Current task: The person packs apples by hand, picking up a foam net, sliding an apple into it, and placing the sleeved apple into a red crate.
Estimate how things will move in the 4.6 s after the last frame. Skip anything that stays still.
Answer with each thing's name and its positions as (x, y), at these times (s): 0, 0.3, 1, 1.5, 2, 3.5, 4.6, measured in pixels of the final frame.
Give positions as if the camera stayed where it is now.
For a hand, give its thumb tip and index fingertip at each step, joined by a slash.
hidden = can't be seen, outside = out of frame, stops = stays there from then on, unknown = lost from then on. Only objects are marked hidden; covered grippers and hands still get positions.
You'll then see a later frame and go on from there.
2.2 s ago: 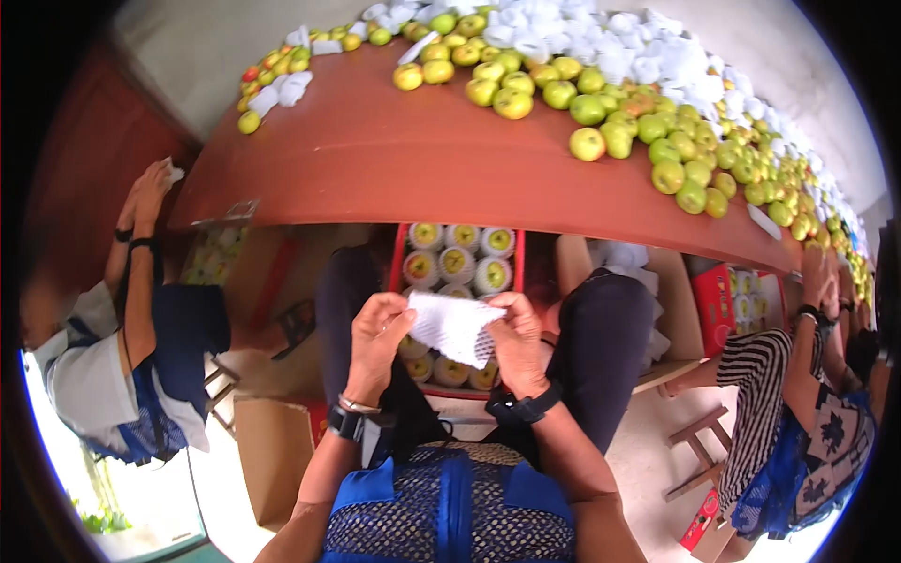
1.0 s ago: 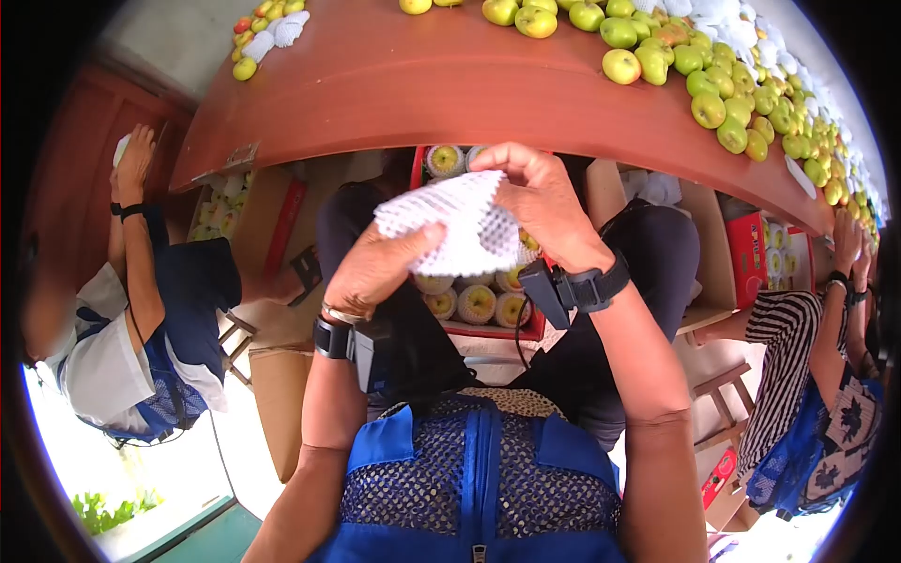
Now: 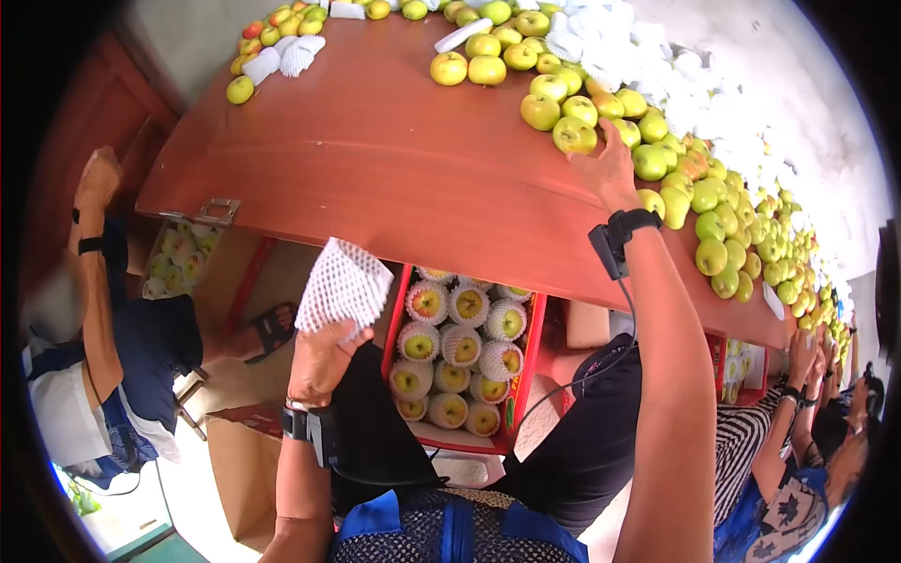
white foam net: (343, 289) (352, 282) (430, 394) (476, 427) (484, 442) (498, 400) (492, 398)
yellow-green apple: (573, 135) (569, 132) (582, 343) (556, 424) (541, 435) (527, 396) (487, 416)
left hand: (346, 321)/(342, 291) (354, 315)/(351, 281) (427, 433)/(429, 377) (491, 456)/(487, 391) (483, 477)/(490, 411) (504, 438)/(479, 372) (490, 431)/(474, 373)
right hand: (569, 156)/(601, 123) (551, 148)/(582, 118) (626, 358)/(566, 317) (575, 437)/(552, 387) (543, 465)/(538, 401) (500, 406)/(547, 358) (501, 425)/(522, 402)

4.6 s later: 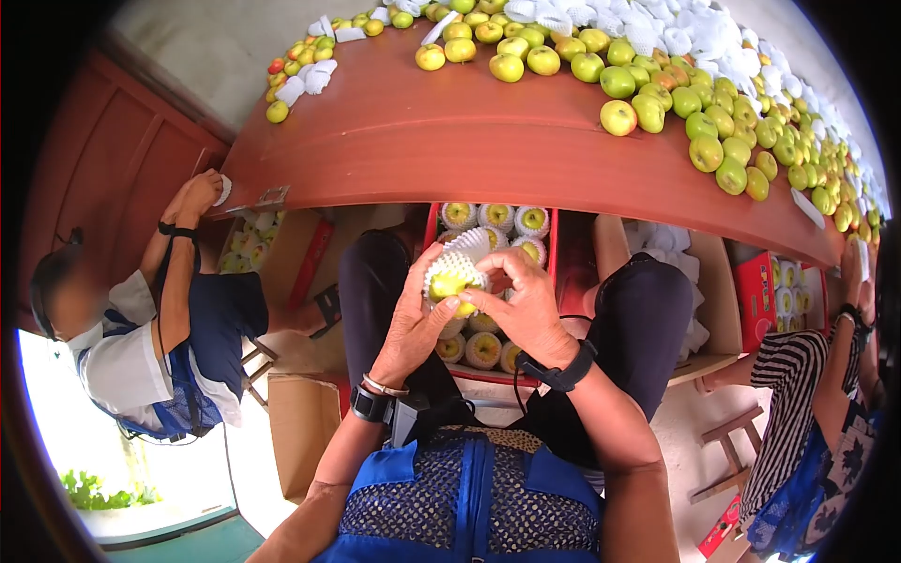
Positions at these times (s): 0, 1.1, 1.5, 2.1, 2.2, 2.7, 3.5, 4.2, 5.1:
white foam net: (455, 267) (450, 258) (451, 262) (448, 275) (448, 274) (474, 280) (463, 332) (435, 301) (441, 305)
yellow-green apple: (453, 286) (446, 276) (443, 276) (447, 283) (446, 282) (479, 269) (454, 306) (440, 303) (456, 306)
left hand: (457, 300)/(439, 248) (447, 287)/(421, 242) (440, 282)/(424, 250) (429, 277)/(433, 253) (429, 277)/(435, 255) (427, 296)/(414, 245) (452, 329)/(463, 253) (395, 272)/(438, 264) (430, 291)/(453, 278)
right hand: (468, 295)/(483, 271) (464, 293)/(478, 262) (473, 289)/(480, 257) (454, 308)/(469, 236) (456, 311)/(471, 234) (464, 305)/(482, 241) (477, 300)/(439, 287) (477, 283)/(477, 275) (451, 327)/(451, 276)

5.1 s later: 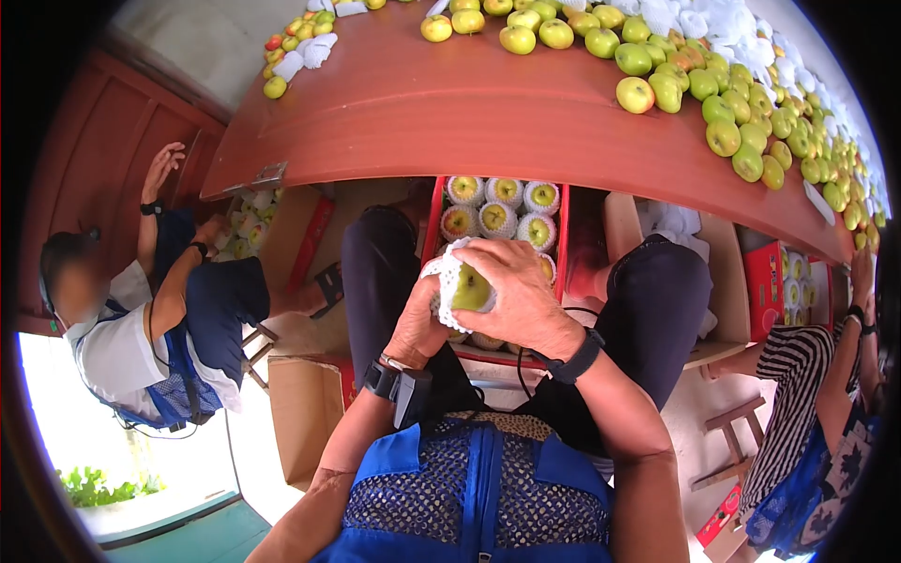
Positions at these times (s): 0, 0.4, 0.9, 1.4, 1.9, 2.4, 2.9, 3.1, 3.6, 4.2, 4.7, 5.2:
white foam net: (450, 286) (453, 285) (436, 271) (457, 285) (468, 280) (452, 253) (423, 242) (422, 264) (474, 307) (455, 325) stops
yellow-green apple: (466, 287) (468, 287) (432, 262) (449, 283) (466, 280) (455, 247) (430, 239) (430, 267) (472, 303) (454, 320) stops
left hand: (438, 271)/(462, 256) (435, 275)/(464, 255) (382, 267)/(438, 233) (463, 311)/(453, 233) (438, 254)/(477, 245) (424, 255)/(455, 237) (394, 231)/(435, 217) (402, 244)/(436, 236) (427, 293)/(445, 298) (437, 289)/(446, 300) (460, 308)/(459, 296) (448, 309)/(445, 291)
right hand: (461, 310)/(462, 255) (458, 310)/(462, 253) (459, 298)/(475, 234) (500, 237)/(458, 251) (501, 239)/(473, 249) (456, 277)/(473, 226) (494, 216)/(483, 189) (459, 245)/(450, 225) (476, 309)/(487, 287) (462, 322)/(465, 325) (441, 321)/(443, 321) (450, 326)/(449, 312)

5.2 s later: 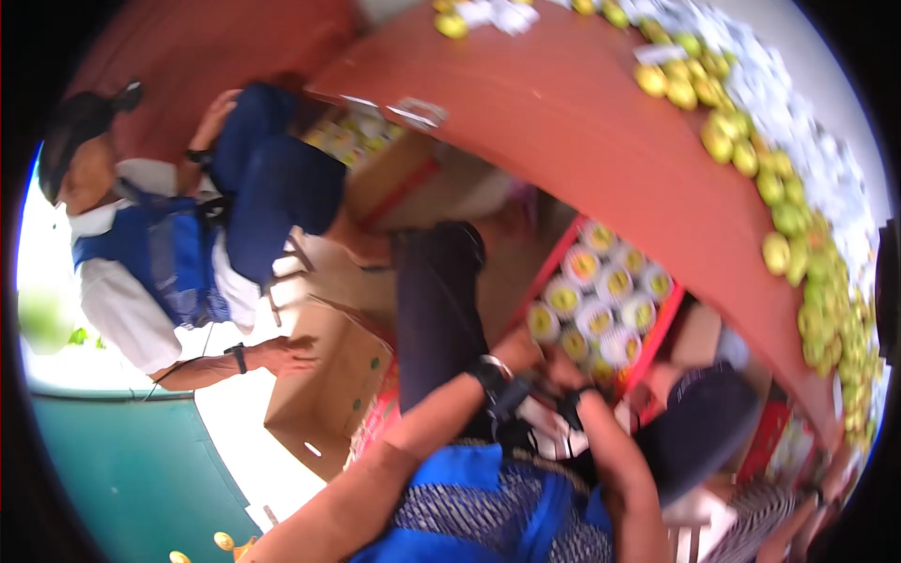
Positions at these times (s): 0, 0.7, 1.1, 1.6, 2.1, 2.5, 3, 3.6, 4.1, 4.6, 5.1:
left hand: (540, 348)/(541, 328) (517, 371)/(518, 340) (511, 360)/(519, 335) (534, 353)/(533, 323) (548, 348)/(556, 314) (561, 346)/(561, 312) (553, 349)/(558, 314) (501, 281)/(500, 268) (511, 320)/(505, 268) (493, 327)/(494, 281) (450, 304)/(457, 294)
right hand: (528, 361)/(528, 345) (525, 380)/(542, 345) (522, 370)/(537, 344) (521, 375)/(541, 350) (518, 367)/(535, 344) (539, 369)/(538, 363) (534, 369)/(538, 368) (586, 351)/(580, 348) (559, 359)/(558, 364) (689, 360)/(682, 359) (798, 448)/(802, 441)

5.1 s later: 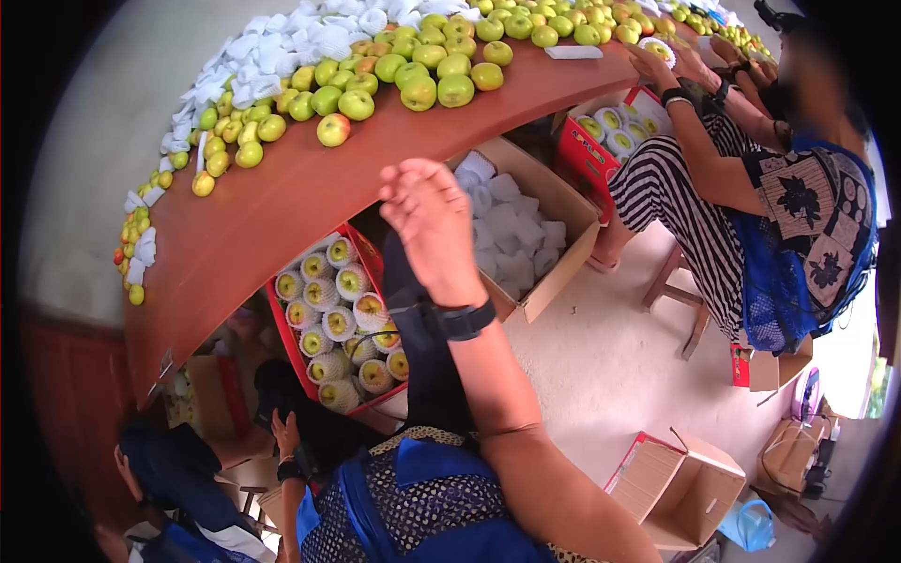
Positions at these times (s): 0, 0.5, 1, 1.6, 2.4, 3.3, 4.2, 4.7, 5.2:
white foam net: hidden hidden hidden (518, 203) (259, 368) (246, 382) (236, 384) (236, 348) (243, 362)
left hand: (292, 419)/(288, 409) (296, 415)/(280, 407) (295, 413)/(277, 407) (295, 408)/(275, 403) (234, 365)/(240, 341) (216, 374)/(219, 359) (211, 373)/(216, 348) (218, 369)/(227, 351) (211, 380)/(217, 371)
right hand: (416, 176)/(411, 167) (511, 207)/(512, 205) (481, 221)/(505, 209) (507, 207)/(522, 211) (236, 343)/(252, 339) (249, 386)/(242, 358) (223, 336)/(226, 350) (225, 331)/(225, 313) (227, 341)/(241, 326)

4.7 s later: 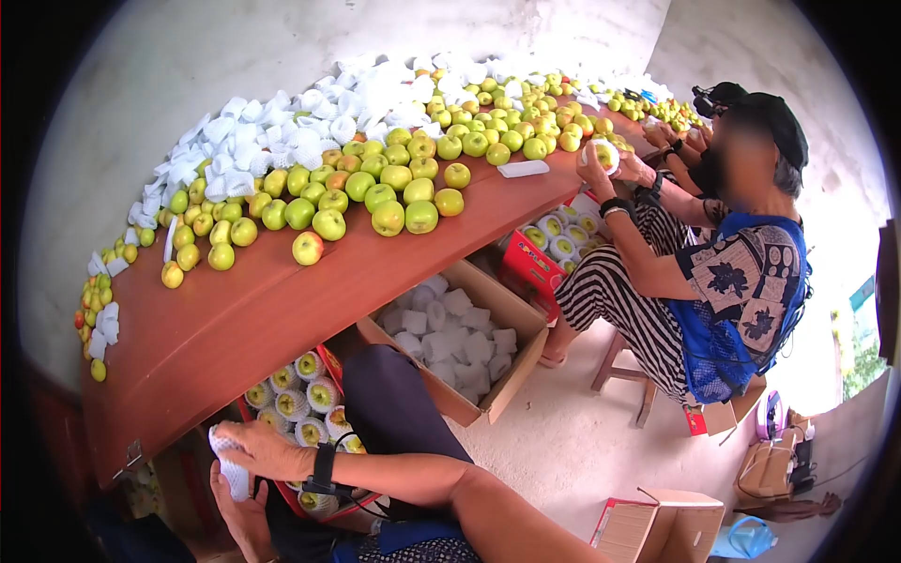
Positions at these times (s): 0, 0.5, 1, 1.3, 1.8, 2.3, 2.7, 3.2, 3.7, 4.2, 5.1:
white foam net: (232, 462) (239, 475) (243, 473) (245, 472) (242, 455) (240, 438) (249, 452) (235, 450) (239, 447) (243, 454) (246, 468)
left hand: (215, 479)/(216, 460) (205, 489)/(209, 479) (212, 492)/(215, 483) (231, 493)/(211, 480) (213, 470)/(220, 468) (226, 473)/(223, 464) (241, 478)/(247, 457) (236, 475)/(236, 466) (239, 476)/(236, 462) (232, 482)/(229, 474) (234, 480)/(242, 461)
right hand: (225, 447)/(222, 430) (226, 456)/(237, 442) (228, 447)/(232, 442) (226, 445)/(233, 434) (227, 418)/(233, 410) (228, 406)/(235, 397) (229, 423)/(234, 413) (234, 441)/(241, 422) (242, 449)/(246, 436) (246, 450)/(246, 439) (247, 436)/(250, 436)

